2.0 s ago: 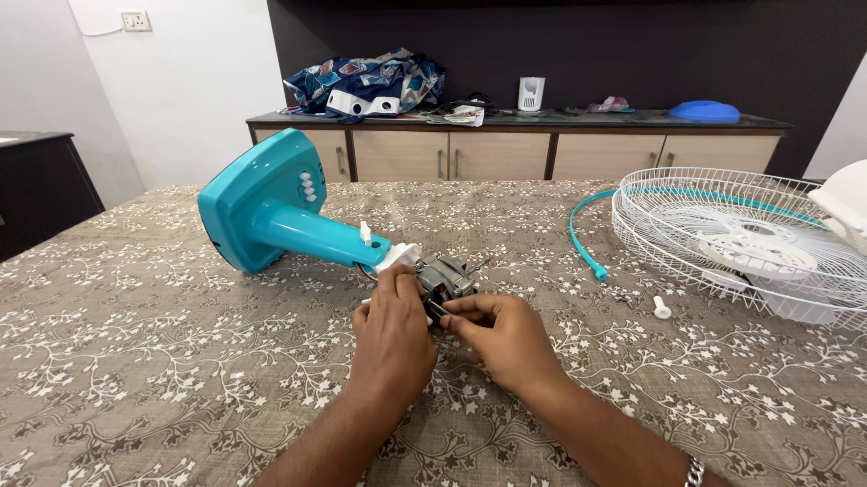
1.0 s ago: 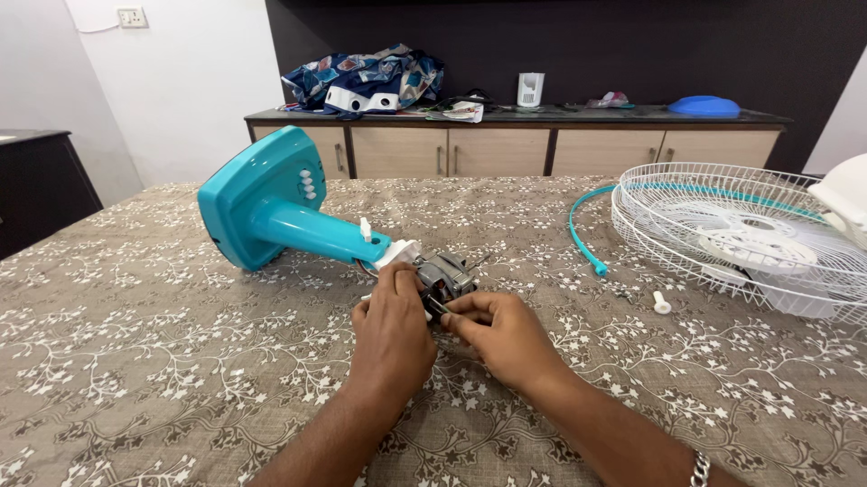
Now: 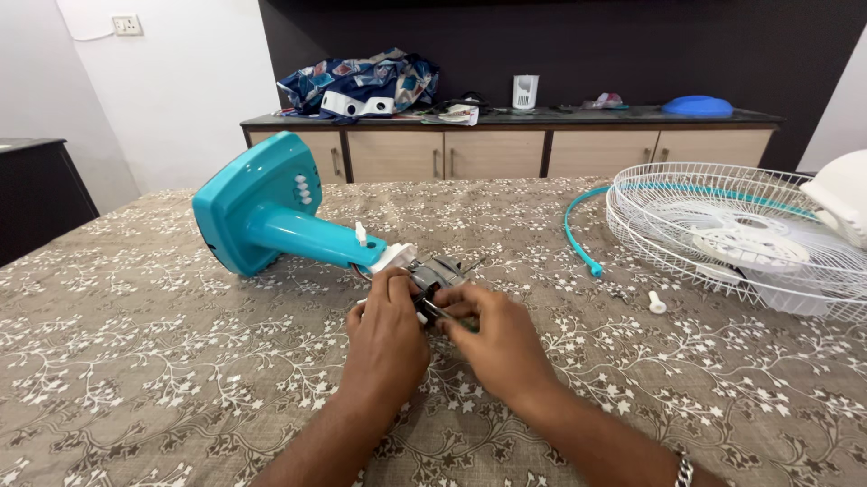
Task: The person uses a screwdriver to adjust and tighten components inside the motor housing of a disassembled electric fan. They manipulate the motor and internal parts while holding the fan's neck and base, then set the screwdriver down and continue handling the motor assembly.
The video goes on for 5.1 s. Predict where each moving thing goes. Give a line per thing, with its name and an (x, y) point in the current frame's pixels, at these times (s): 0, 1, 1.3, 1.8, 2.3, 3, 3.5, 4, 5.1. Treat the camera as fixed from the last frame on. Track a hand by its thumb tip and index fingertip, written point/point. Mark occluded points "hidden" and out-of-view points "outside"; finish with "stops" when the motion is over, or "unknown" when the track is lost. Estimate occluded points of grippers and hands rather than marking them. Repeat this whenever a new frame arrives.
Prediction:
green-handled screwdriver: (457, 319) (493, 286) (484, 284) (480, 277) (471, 280) (466, 273) (422, 245) (404, 237) (435, 238)
left hand: (415, 319)/(410, 284) (421, 330)/(383, 313) (423, 322)/(374, 308) (399, 311)/(387, 281) (403, 311)/(405, 284) (409, 307)/(410, 286) (429, 324)/(400, 277) (419, 326)/(399, 274) (431, 325)/(409, 285)
right hand: (448, 323)/(445, 310) (469, 304)/(481, 306) (470, 301)/(466, 271) (458, 283)/(450, 266) (452, 289)/(450, 288) (444, 279)/(450, 281) (409, 263)/(404, 222) (402, 257)/(384, 213) (421, 251)/(427, 218)

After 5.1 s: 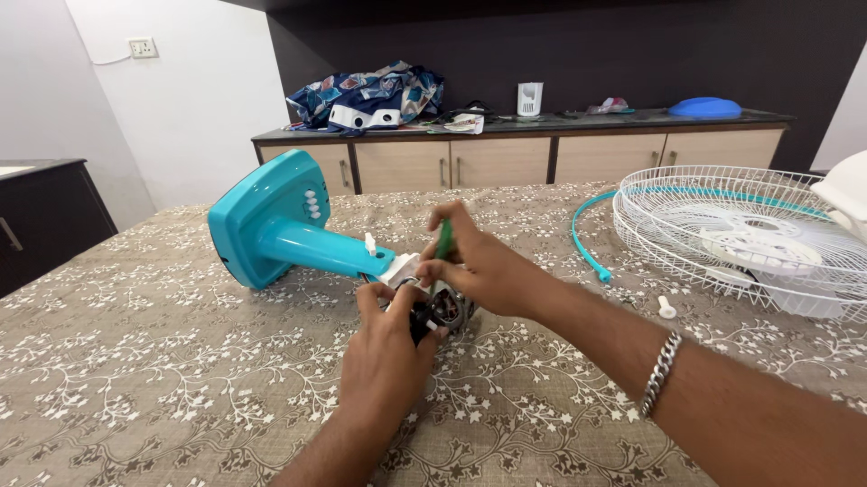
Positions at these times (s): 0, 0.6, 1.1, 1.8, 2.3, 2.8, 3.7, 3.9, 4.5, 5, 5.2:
green-handled screwdriver: (443, 249) (509, 287) (496, 334) (466, 325) (466, 329) (466, 327) (466, 334) (460, 329) (470, 331) (460, 327) (458, 326)
right hand: (429, 262)/(435, 230) (486, 295)/(477, 295) (490, 313)/(463, 311) (474, 325)/(460, 339) (470, 330)/(459, 334) (471, 329)/(459, 330) (474, 326)/(454, 348) (467, 330)/(447, 343) (458, 332)/(459, 330) (465, 326)/(457, 346) (467, 328)/(458, 344)

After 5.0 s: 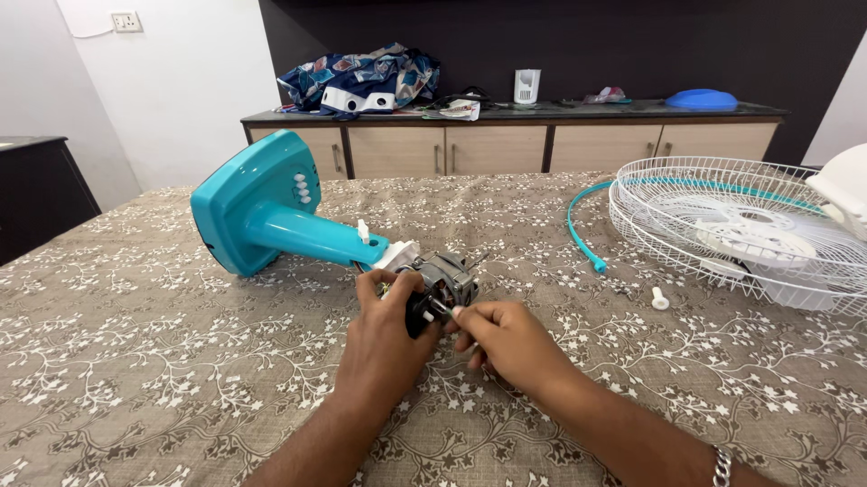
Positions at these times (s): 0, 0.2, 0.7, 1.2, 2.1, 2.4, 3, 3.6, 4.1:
green-handled screwdriver: (452, 314) (451, 313) (451, 315) (469, 347) (450, 313) stops

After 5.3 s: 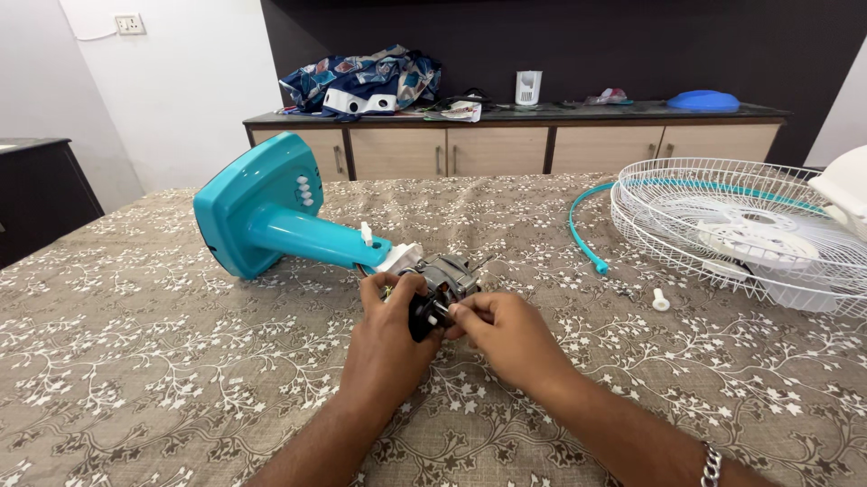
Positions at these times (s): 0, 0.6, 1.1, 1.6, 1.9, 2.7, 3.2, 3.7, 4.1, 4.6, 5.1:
green-handled screwdriver: (451, 313) (477, 296) (461, 306) (447, 299) (447, 298) (464, 300) (474, 311) (500, 299) (500, 305) (507, 290) (610, 276)
black plastic gearbox cover: (424, 317) (427, 315) (427, 314) (427, 312) (429, 310) (430, 312) (441, 329) (454, 309) (453, 310) (447, 308) (440, 302)
left hand: (434, 336)/(419, 286) (433, 338)/(418, 282) (429, 342)/(414, 282) (423, 344)/(413, 284) (420, 341)/(415, 283) (429, 346)/(414, 284) (446, 349)/(412, 275) (457, 321)/(449, 303) (451, 320)/(445, 301) stops
right hand: (452, 314)/(449, 319) (448, 304)/(445, 287) (424, 330)/(436, 299) (409, 325)/(438, 294) (414, 327)/(443, 295) (434, 324)/(438, 304) (463, 324)/(454, 319) (474, 310)/(461, 296) (463, 330)/(464, 309) (483, 304)/(480, 288) (586, 288)/(595, 286)

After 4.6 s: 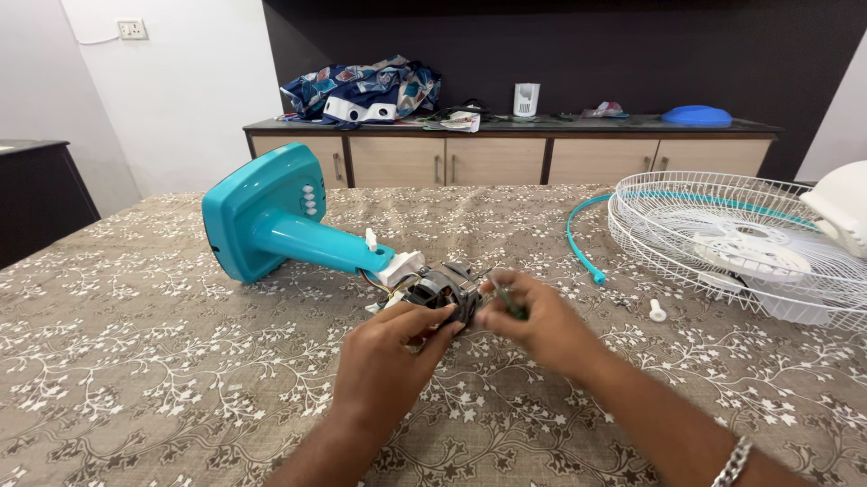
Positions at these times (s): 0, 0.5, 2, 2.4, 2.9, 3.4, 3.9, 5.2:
green-handled screwdriver: (509, 300) (610, 288) (594, 286) (578, 259) (521, 297) (637, 269) (601, 292) (459, 313)
black plastic gearbox cover: (451, 317) (444, 311) (445, 306) (448, 309) (478, 309) (605, 274) (584, 292) (593, 297)
left hand: (456, 327)/(451, 311) (451, 329)/(445, 308) (445, 322)/(438, 303) (436, 318)/(431, 300) (438, 317)/(436, 305) (408, 298)/(396, 291) (410, 297)/(400, 292) (397, 304)/(396, 297)
right hand: (486, 314)/(483, 297) (587, 300)/(595, 297) (586, 297)/(584, 296) (545, 263)/(547, 272) (492, 309)/(483, 298) (612, 277)/(617, 275) (587, 302)/(594, 293) (429, 325)/(449, 348)

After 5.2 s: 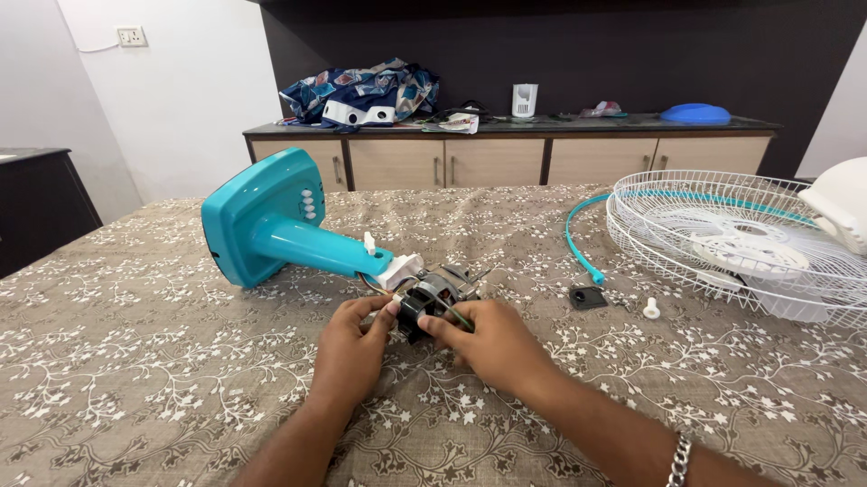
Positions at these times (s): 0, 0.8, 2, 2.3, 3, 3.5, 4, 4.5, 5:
green-handled screwdriver: (455, 314) (461, 325) (539, 273) (520, 285) (490, 308) (479, 323) (475, 324) (469, 320) (485, 310)
white plastic gear shaft: (423, 315) (423, 325) (493, 252) (466, 265) (433, 305) (418, 323) (415, 322) (416, 305) (436, 295)
small white plastic gear: hidden hidden (463, 373) (439, 323) (406, 297) (429, 323) (425, 318) (426, 312) (393, 281)
left hand: (394, 306)/(392, 300) (387, 308)/(389, 302) (487, 385)/(490, 349) (444, 331)/(444, 310) (414, 314)/(403, 281) (433, 340)/(427, 305) (420, 329)/(422, 307) (430, 329)/(415, 275) (399, 298)/(384, 262)
right hand: (426, 326)/(446, 349) (437, 337)/(443, 352) (510, 272)/(500, 285) (489, 285)/(479, 288) (454, 320)/(450, 315) (447, 331)/(443, 321) (452, 325)/(451, 321) (438, 329)/(445, 334) (452, 318)/(461, 317)

